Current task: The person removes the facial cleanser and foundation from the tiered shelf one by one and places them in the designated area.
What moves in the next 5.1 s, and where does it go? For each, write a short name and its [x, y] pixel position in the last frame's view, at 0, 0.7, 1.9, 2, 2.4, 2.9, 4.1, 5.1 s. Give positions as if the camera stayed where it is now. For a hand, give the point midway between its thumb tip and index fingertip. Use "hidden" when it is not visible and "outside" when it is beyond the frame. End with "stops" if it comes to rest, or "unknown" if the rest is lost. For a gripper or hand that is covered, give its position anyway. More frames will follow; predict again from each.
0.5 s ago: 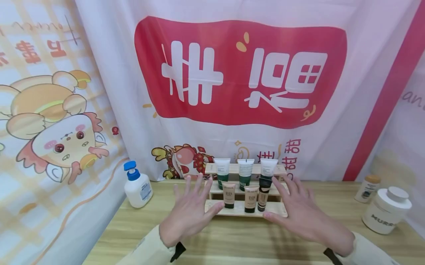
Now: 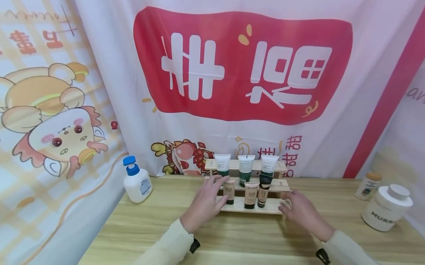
beige BB cream tube with black cap: [230, 191] [211, 188] [194, 191] stops
beige BB cream tube with black cap: [250, 195] [250, 195] [250, 195] [250, 195] [250, 195] [250, 195] [243, 196] [179, 184]
left hand: [226, 185] [207, 178] [193, 177] [193, 177] [192, 176] [228, 183] [241, 185] [177, 169]

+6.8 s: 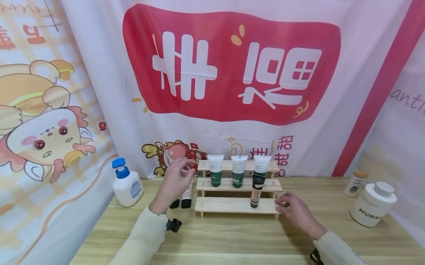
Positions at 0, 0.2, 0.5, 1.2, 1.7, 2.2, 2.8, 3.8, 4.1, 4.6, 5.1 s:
slim black and tan foundation tube: [256, 191] [256, 191] [256, 191] [256, 193] [229, 191] [182, 193] [164, 193] [162, 196] stops
left hand: [193, 167] [217, 174] [246, 182] [254, 183] [225, 178] [181, 176] [164, 175] [179, 159] [207, 159] [213, 161] [205, 164]

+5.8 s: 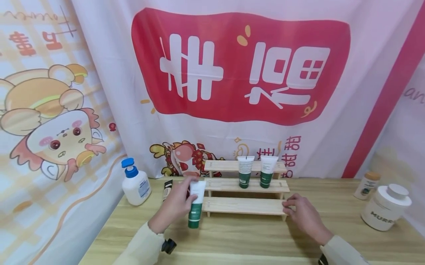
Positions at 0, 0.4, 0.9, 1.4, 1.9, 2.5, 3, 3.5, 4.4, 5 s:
white and green facial cleanser tube: [196, 203] [191, 223] [189, 231] [190, 238] stops
white and green facial cleanser tube: [245, 172] [245, 172] [245, 172] [245, 172] [245, 172] [245, 171] [235, 173] [204, 180] [172, 222] [172, 232]
left hand: [196, 186] [191, 205] [188, 215] [188, 206] [228, 166] [243, 164] [232, 162] [201, 167] [176, 200] [171, 213]

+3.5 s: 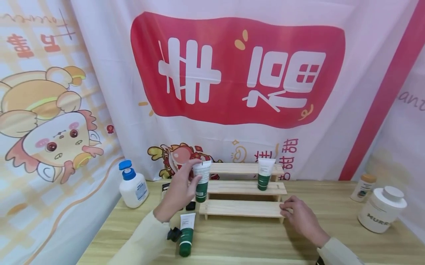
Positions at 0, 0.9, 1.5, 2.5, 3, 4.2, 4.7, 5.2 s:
white and green facial cleanser tube: [202, 181] [169, 224] [170, 234] stops
white and green facial cleanser tube: [265, 174] [265, 174] [265, 174] [265, 174] [265, 174] [265, 176] [258, 178] [235, 176]
left hand: [199, 169] [174, 202] [168, 216] [177, 203] [221, 183] [261, 167] [254, 168] [231, 164]

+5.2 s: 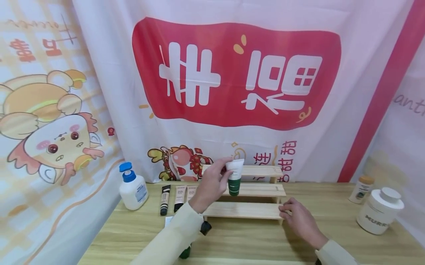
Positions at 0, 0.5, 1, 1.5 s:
white and green facial cleanser tube: [234, 177] [219, 177] [193, 188] [148, 230]
left hand: [230, 165] [214, 166] [189, 170] [152, 210]

